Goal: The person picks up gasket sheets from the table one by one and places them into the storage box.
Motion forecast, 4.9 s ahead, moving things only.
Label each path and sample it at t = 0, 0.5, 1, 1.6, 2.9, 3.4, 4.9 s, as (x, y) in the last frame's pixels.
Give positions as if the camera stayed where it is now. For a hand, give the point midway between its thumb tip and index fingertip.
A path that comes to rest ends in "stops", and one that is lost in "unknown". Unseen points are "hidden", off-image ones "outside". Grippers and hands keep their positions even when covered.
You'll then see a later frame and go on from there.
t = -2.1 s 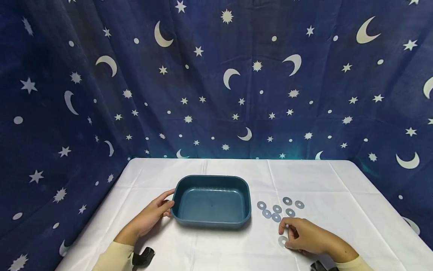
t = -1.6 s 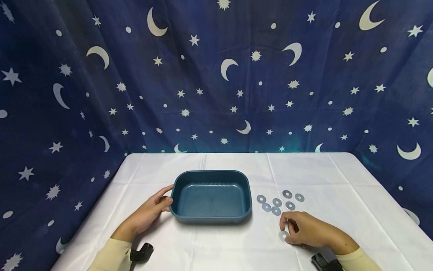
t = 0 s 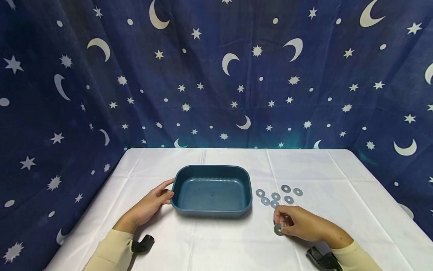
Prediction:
silver metal washer: (279, 229) (270, 221) (260, 196) (241, 187) (217, 196) (219, 199) (217, 205)
right hand: (280, 229) (273, 221) (262, 196) (241, 187) (216, 194) (219, 197) (264, 185)

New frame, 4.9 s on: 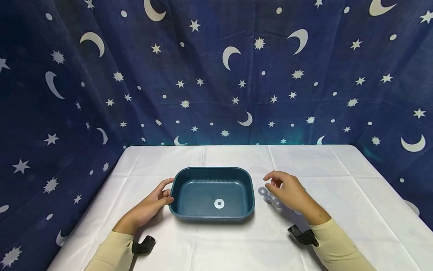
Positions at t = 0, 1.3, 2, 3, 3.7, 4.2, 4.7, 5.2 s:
silver metal washer: (269, 199) (268, 199) (268, 202) (257, 190) (226, 194) (214, 200) (209, 204) (208, 205)
right hand: (267, 184) (271, 202) (271, 203) (260, 192) (227, 194) (215, 200) (210, 202) (209, 203)

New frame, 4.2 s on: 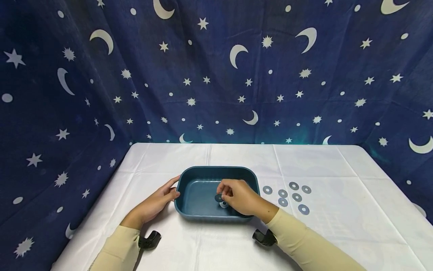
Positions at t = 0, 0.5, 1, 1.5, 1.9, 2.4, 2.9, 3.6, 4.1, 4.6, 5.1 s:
silver metal washer: (219, 198) (214, 202) stops
right hand: (220, 197) (215, 199) (215, 200) (215, 201) (215, 195) (235, 189) (254, 186) (268, 184) (269, 190) (269, 192) (270, 197)

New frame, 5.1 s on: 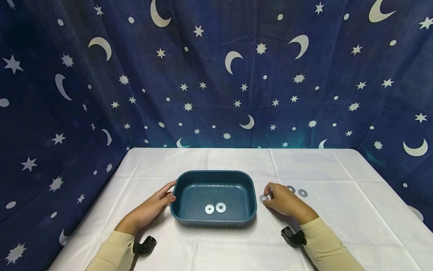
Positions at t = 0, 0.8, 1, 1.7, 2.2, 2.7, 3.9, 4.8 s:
silver metal washer: (264, 199) (262, 199) (262, 199) (260, 185) (241, 190) (229, 199) (231, 207) (231, 208)
right hand: (267, 201) (266, 198) (266, 197) (264, 184) (244, 190) (231, 198) (230, 202) (258, 194)

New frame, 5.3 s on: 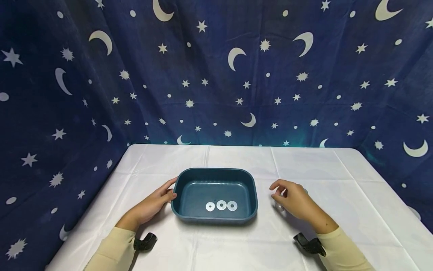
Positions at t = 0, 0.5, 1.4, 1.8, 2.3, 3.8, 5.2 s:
silver metal washer: hidden (280, 206) (280, 207) (279, 210) (277, 210) (225, 179) (201, 207)
right hand: (273, 194) (281, 207) (282, 209) (281, 211) (279, 209) (224, 179) (202, 204)

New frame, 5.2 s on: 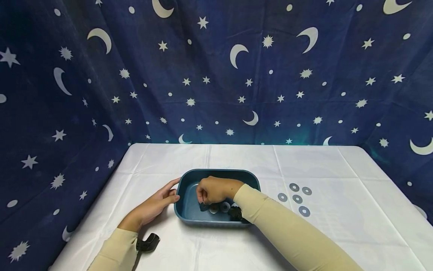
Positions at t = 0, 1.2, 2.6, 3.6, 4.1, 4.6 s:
right hand: (205, 204) (225, 190) (277, 192) (285, 199) stops

